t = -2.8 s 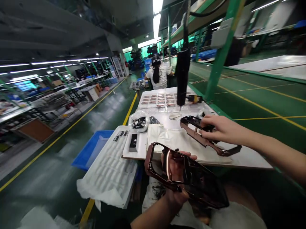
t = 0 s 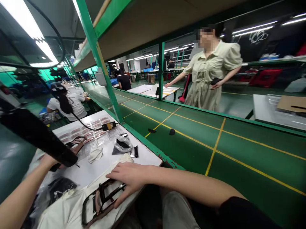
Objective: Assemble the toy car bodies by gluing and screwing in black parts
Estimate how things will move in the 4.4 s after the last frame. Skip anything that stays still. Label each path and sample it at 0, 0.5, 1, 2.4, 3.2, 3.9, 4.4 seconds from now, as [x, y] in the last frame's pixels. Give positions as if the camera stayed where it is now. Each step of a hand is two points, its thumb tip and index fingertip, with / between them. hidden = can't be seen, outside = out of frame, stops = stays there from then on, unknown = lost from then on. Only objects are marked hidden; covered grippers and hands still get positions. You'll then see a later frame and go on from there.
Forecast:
copper and black toy car body: [104, 199] [110, 194] stops
black molded engine cover: [172, 132] [172, 132] [155, 132] outside outside outside [153, 226]
flat curved black plastic piece: [152, 130] [152, 130] [152, 133] outside outside outside outside
right hand: [118, 199]/[110, 178] [176, 134]/[170, 132] [151, 133]/[151, 131] outside [160, 199]/[161, 205] [139, 227]/[143, 226] [156, 215]/[155, 215]

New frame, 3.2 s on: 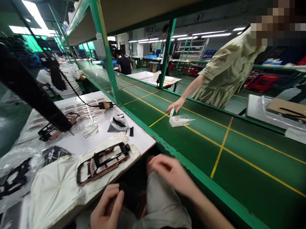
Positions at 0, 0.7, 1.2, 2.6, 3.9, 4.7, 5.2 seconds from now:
black molded engine cover: [129, 190] [132, 190] [146, 181] [142, 186] [140, 186] [141, 187] [143, 188]
flat curved black plastic piece: [126, 185] [128, 182] [132, 187] [131, 180] [131, 193] [139, 205] [141, 209]
left hand: [123, 189]/[123, 194] [123, 182]/[132, 179] [132, 190]/[123, 170] [135, 189]/[127, 171] [131, 189]/[135, 183] [137, 189]/[139, 192] [136, 190]/[139, 199]
right hand: [153, 165]/[152, 170] [133, 182]/[136, 183] [148, 176]/[147, 175] [152, 177]/[145, 177] [151, 178]/[144, 175] [152, 181]/[143, 182] [152, 179]/[144, 178]

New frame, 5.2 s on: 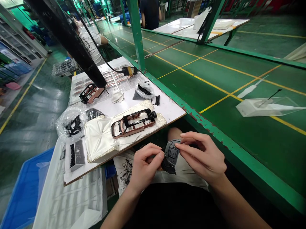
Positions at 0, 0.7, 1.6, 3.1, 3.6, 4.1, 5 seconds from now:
black molded engine cover: [172, 151] [152, 131] [169, 111] [159, 107] [159, 107] [159, 107] hidden
flat curved black plastic piece: [168, 167] [152, 165] [85, 151] [104, 103] stops
white squeeze glue bottle: [249, 90] hidden hidden outside [264, 82] [127, 202] [167, 173]
clear plastic box: [264, 107] hidden hidden outside [234, 111] [177, 105] [155, 104]
thin black applicator stick: [273, 96] hidden hidden [298, 112] hidden hidden hidden
left hand: [163, 152]/[165, 159] [149, 168]/[152, 160] [77, 147]/[88, 146] [301, 107]/[280, 98] [233, 101]/[220, 103] [132, 202]/[131, 190] [176, 181]/[177, 172]
right hand: [181, 146]/[174, 144] [150, 141]/[149, 135] [165, 115]/[168, 113] outside [244, 115]/[230, 101] [184, 101]/[169, 97] [157, 107]/[157, 107]

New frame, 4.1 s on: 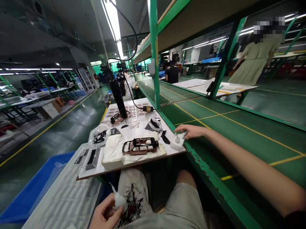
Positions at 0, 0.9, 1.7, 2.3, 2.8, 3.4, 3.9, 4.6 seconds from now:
black molded engine cover: [165, 138] hidden [138, 143] [146, 150] [143, 162] stops
white squeeze glue bottle: [120, 200] [169, 214] [154, 211] [154, 213] [134, 178] [134, 173] [137, 174] [134, 176]
left hand: [122, 203]/[123, 200] [169, 224]/[171, 213] [157, 215]/[158, 217] [159, 211]/[164, 212] [142, 171]/[147, 172] [142, 166]/[146, 168] [142, 165]/[144, 167] [139, 168]/[144, 170]
right hand: [185, 139]/[174, 133] [163, 138]/[163, 139] [133, 139]/[133, 141] [141, 147]/[145, 148] [142, 157]/[139, 159] [144, 157]/[143, 160] [146, 162]/[142, 160] [157, 160]/[152, 154]

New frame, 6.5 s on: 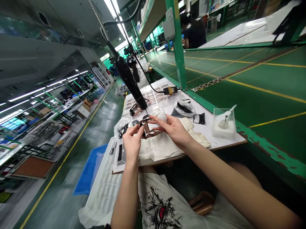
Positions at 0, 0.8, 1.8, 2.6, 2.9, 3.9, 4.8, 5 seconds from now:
copper and black toy car body: [151, 128] [188, 150] [183, 151] stops
black molded engine cover: [175, 158] [174, 165] [169, 165] stops
white squeeze glue bottle: [162, 116] [211, 160] [210, 170] [216, 170] [215, 170] [216, 173] [213, 174] [212, 174]
left hand: [145, 126]/[143, 125] [169, 161]/[169, 159] [169, 163]/[171, 160] [169, 163]/[171, 160] stops
right hand: [153, 118]/[151, 118] [175, 155]/[175, 150] [175, 163]/[171, 156] [177, 160]/[174, 157] [177, 161]/[173, 158] [176, 161]/[173, 159] stops

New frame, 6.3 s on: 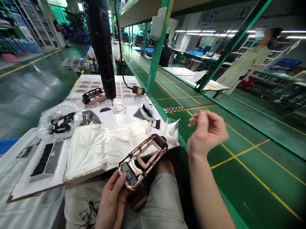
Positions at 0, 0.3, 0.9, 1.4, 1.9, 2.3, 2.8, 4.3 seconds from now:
thin black applicator stick: [173, 129] [176, 127] [144, 163] [140, 167] [141, 166] [146, 166] [163, 157] outside
right hand: [202, 113]/[199, 112] [175, 127]/[176, 125] [141, 166]/[136, 165] [137, 166]/[131, 167] [138, 167]/[131, 166] [142, 165]/[137, 164] [159, 155]/[159, 153] [247, 227]/outside

